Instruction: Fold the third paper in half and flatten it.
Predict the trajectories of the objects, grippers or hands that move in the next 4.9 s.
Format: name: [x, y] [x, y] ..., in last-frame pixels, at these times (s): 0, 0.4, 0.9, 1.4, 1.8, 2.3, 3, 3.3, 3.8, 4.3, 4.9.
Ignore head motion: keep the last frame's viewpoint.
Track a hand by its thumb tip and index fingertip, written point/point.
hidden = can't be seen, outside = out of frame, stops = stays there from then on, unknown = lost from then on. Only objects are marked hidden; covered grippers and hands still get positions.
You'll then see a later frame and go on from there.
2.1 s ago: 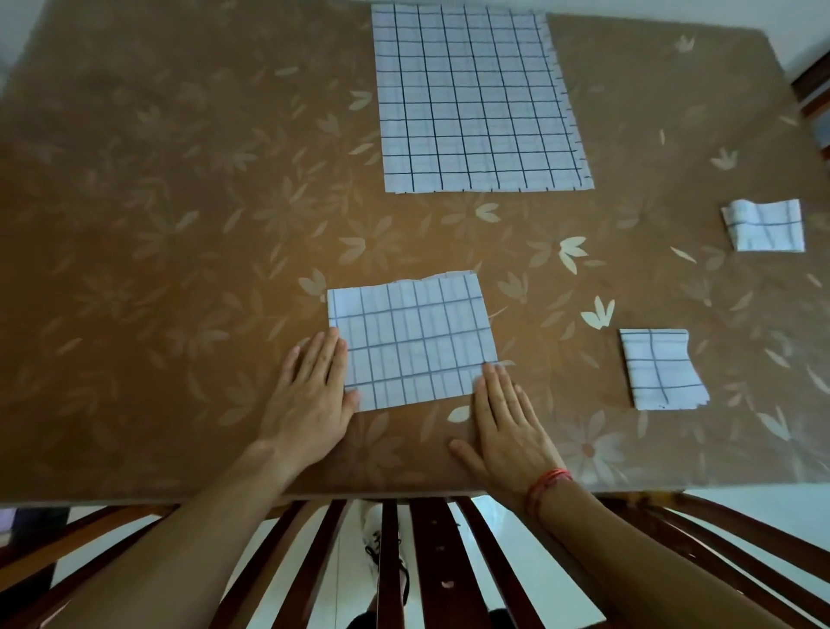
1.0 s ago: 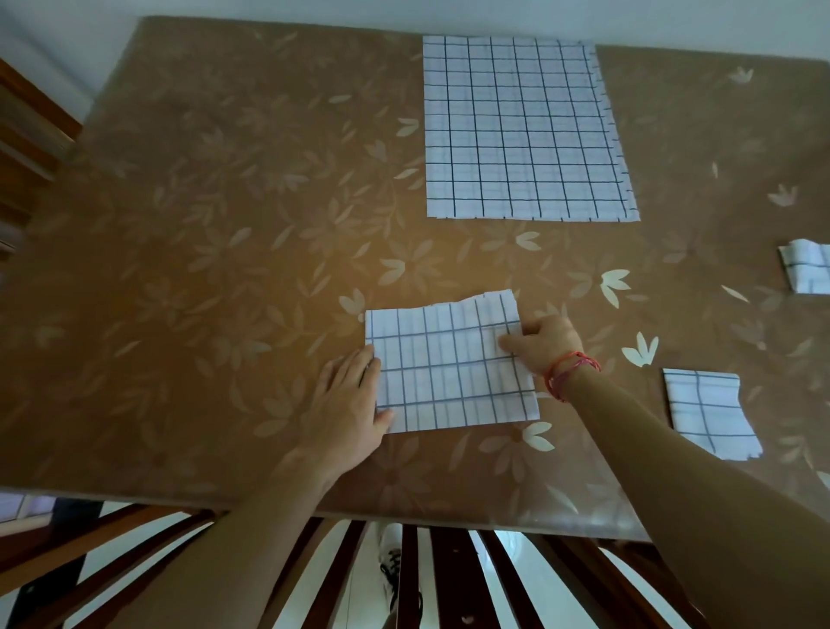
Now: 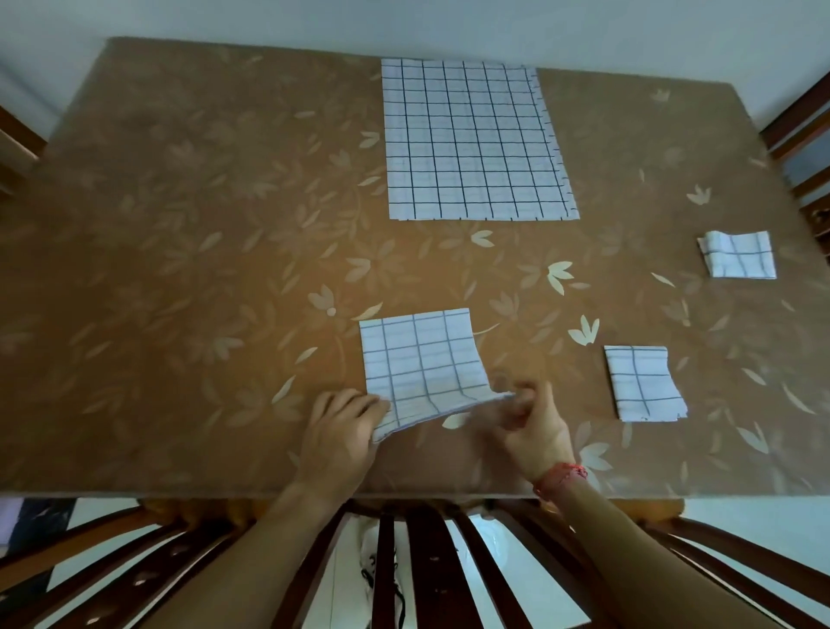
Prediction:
white grid-patterned sheet: [427, 370] [417, 398] [418, 370] [422, 367] [421, 365] [422, 365] [417, 367] [420, 365] [420, 365] [421, 365] [429, 382]
left hand: [376, 427]/[383, 406] [352, 450]/[368, 419] [367, 389]/[361, 369] [365, 382]/[363, 349] [365, 384]/[363, 351] [366, 380]/[364, 348] [366, 382]/[363, 346] [364, 385]/[363, 348] [367, 383]/[364, 351] [367, 391]/[366, 354] [402, 429]/[400, 389]
right hand: [492, 433]/[508, 398] [475, 424]/[470, 418] [464, 363]/[468, 363] [466, 360]/[475, 366] [457, 344]/[474, 327] [375, 381]/[378, 345] [452, 381]/[470, 338] [442, 382]/[454, 314] [426, 365]/[447, 332] [443, 336]/[438, 343] [451, 393]/[455, 399]

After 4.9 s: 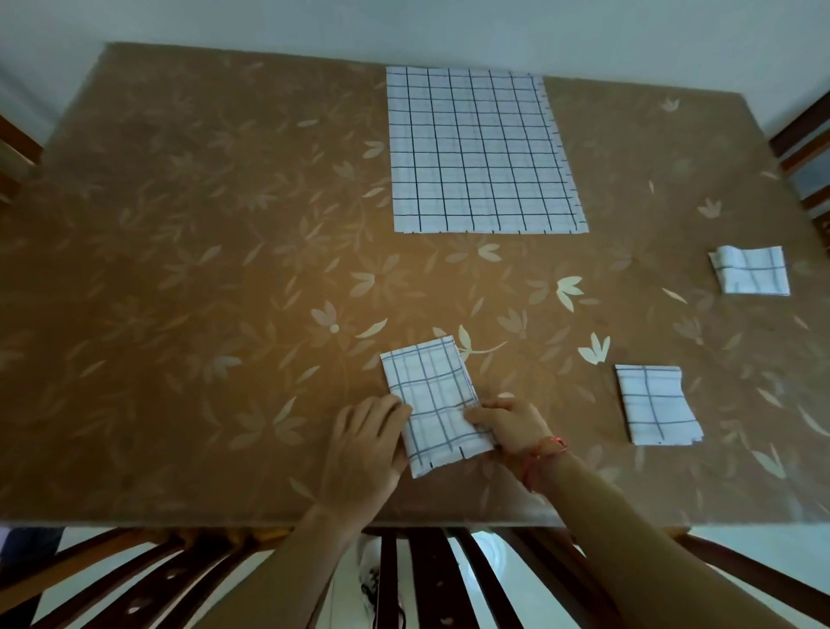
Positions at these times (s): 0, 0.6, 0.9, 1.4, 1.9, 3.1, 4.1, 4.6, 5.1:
white grid-patterned sheet: [436, 405] [431, 412] [429, 410] [421, 395] [421, 394] [420, 388] [424, 388] [424, 399] [431, 378]
left hand: [407, 452]/[406, 411] [403, 439]/[401, 427] [400, 441]/[397, 427] [392, 417]/[387, 424] [386, 416]/[389, 381] [386, 414]/[383, 374] [395, 405]/[394, 376] [390, 385]/[403, 353] [397, 374]/[393, 364]
right hand: [459, 416]/[463, 421] [477, 445]/[460, 413] [459, 440]/[460, 432] [453, 400]/[455, 405] [440, 385]/[452, 396] [400, 404]/[401, 363] [412, 400]/[411, 367] [428, 361]/[418, 355] [462, 358]/[465, 367]

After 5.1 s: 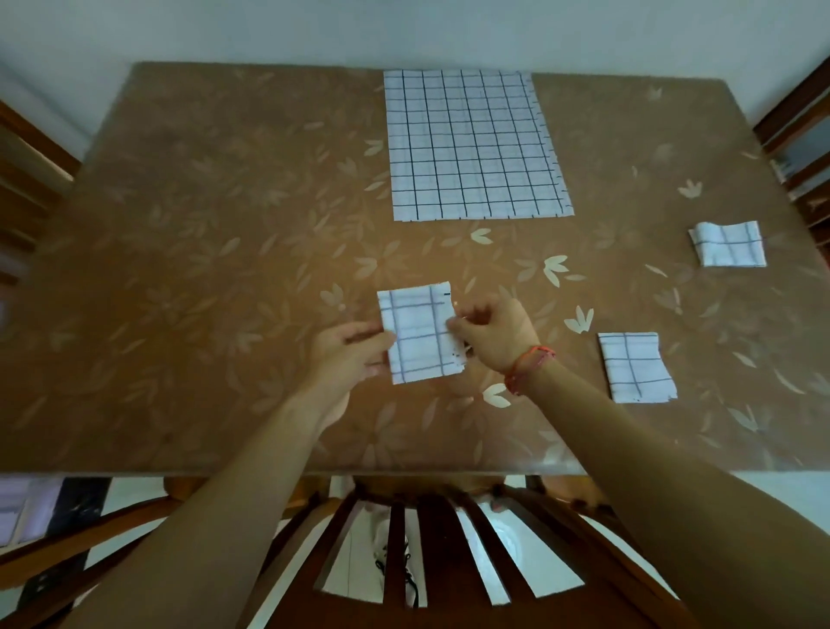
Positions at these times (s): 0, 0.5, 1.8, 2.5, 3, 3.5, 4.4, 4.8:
white grid-patterned sheet: [421, 333] [374, 350] [358, 352] [357, 365] stops
left hand: [394, 334]/[392, 327] [340, 345]/[342, 342] [333, 349]/[332, 344] [329, 364]/[330, 356] [317, 347]/[324, 338] [340, 373]/[340, 339] [328, 410]/[333, 377] [319, 346]/[328, 357]
right hand: [451, 322]/[452, 327] [398, 345]/[411, 342] [377, 345]/[383, 344] [379, 359]/[379, 356] [383, 339]/[387, 329] [337, 363]/[343, 329] [356, 382]/[373, 338] [382, 326]/[379, 328]

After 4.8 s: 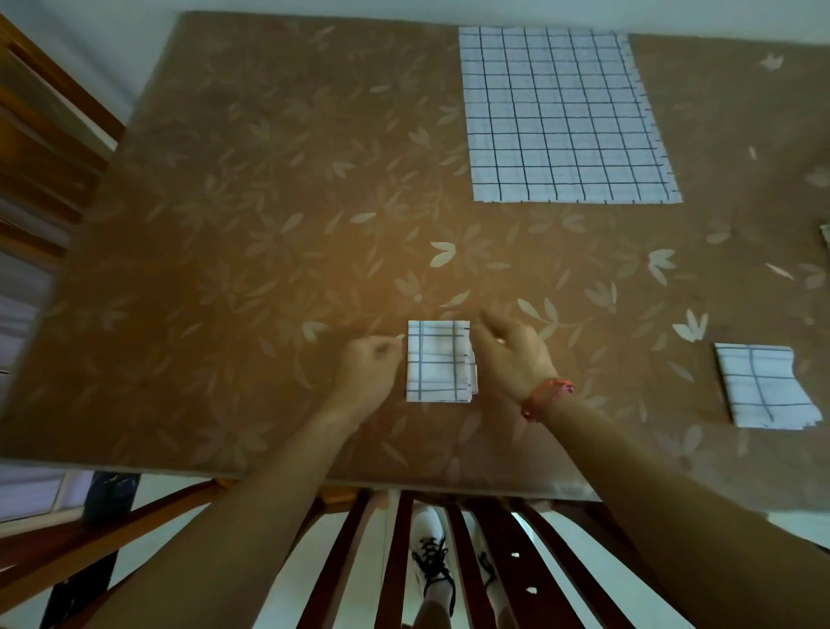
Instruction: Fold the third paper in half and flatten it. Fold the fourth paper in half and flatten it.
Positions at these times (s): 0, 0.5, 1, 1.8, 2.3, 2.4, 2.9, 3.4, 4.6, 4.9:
left hand: [399, 342]/[408, 356] [398, 348]/[402, 343] [397, 343]/[402, 340] [398, 344]/[403, 342] [397, 341]/[403, 339] [394, 333]/[401, 333] [481, 297]/[455, 259] [581, 256]/[547, 193] [534, 201]/[515, 170] [526, 207]/[508, 182]
right hand: [477, 325]/[469, 325] [480, 318]/[467, 335] [480, 320]/[462, 337] [477, 324]/[457, 340] [481, 323]/[463, 340] [484, 318]/[472, 341] [595, 286]/[614, 252] [734, 246]/[765, 182] [620, 198]/[628, 171] [622, 208]/[631, 184]

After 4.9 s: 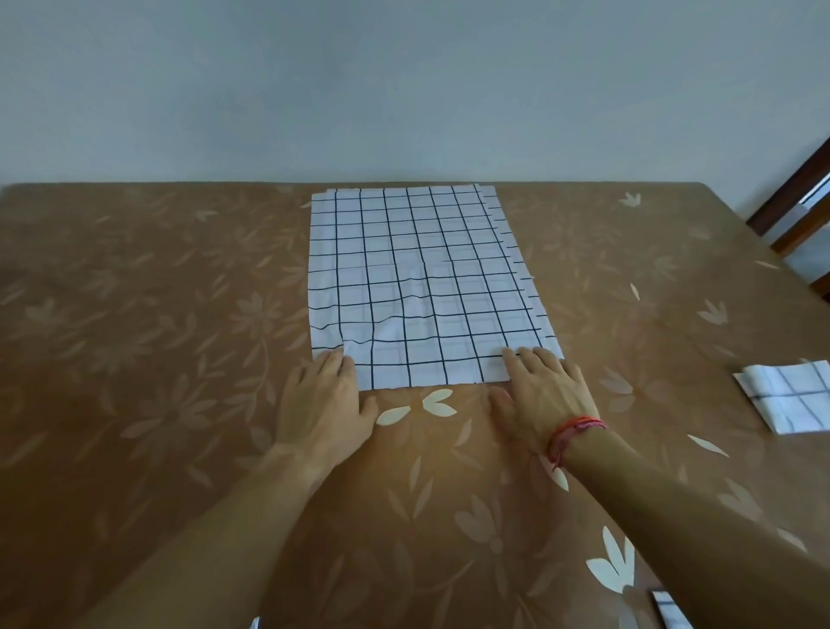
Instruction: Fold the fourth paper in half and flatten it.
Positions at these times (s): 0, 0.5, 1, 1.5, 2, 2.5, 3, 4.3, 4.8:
white grid-patterned sheet: [420, 279] [403, 291] [403, 347] [432, 471] [444, 487] [445, 449] [435, 449] stops
left hand: [370, 392]/[350, 357] [312, 370]/[317, 377] [254, 459]/[258, 459] [194, 575]/[194, 587] [238, 462]/[243, 478] [341, 405]/[333, 363] [432, 605]/[428, 549] [411, 611]/[396, 546] [393, 608]/[376, 524]
right hand: [494, 382]/[503, 345] [492, 393]/[501, 370] [575, 442]/[569, 437] [680, 568]/[682, 569] [624, 492]/[626, 483] [562, 407]/[570, 416] [552, 405]/[561, 406] [433, 625]/[444, 552] outside/[422, 548]

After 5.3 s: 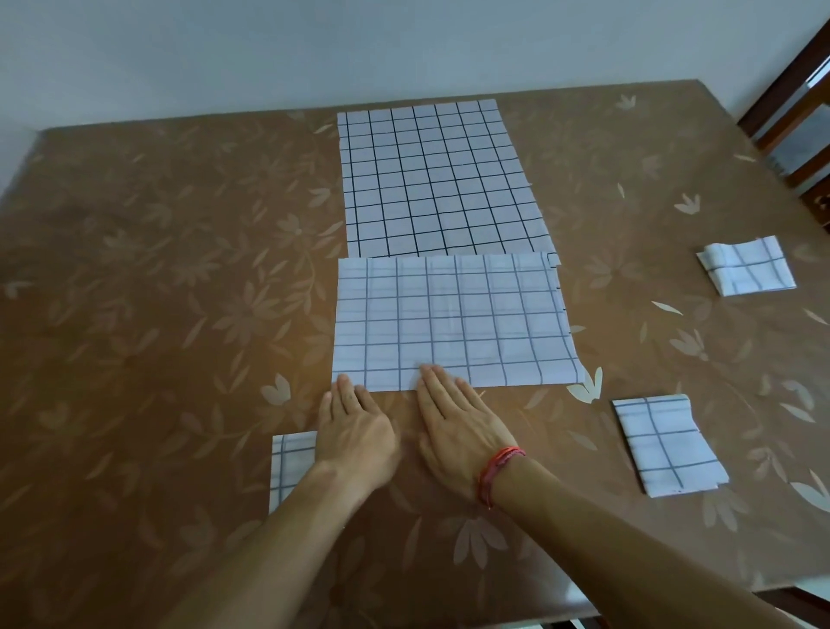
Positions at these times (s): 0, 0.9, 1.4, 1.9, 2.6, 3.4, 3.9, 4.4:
white grid-patterned sheet: [455, 322] [454, 320] [452, 318] [452, 318] [458, 315] [468, 312] [473, 371] [471, 361]
left hand: [389, 412]/[353, 377] [377, 372]/[368, 399] [457, 383]/[462, 363] [456, 388]/[462, 368] [455, 404]/[455, 373] [443, 388]/[455, 356] [406, 410]/[425, 385] [388, 405]/[402, 395]
right hand: [417, 423]/[422, 377] [540, 395]/[552, 374] [552, 344]/[553, 348] [593, 312]/[590, 333] [554, 300]/[560, 311] [546, 354]/[525, 346] [543, 411]/[550, 402] [571, 381]/[558, 380]

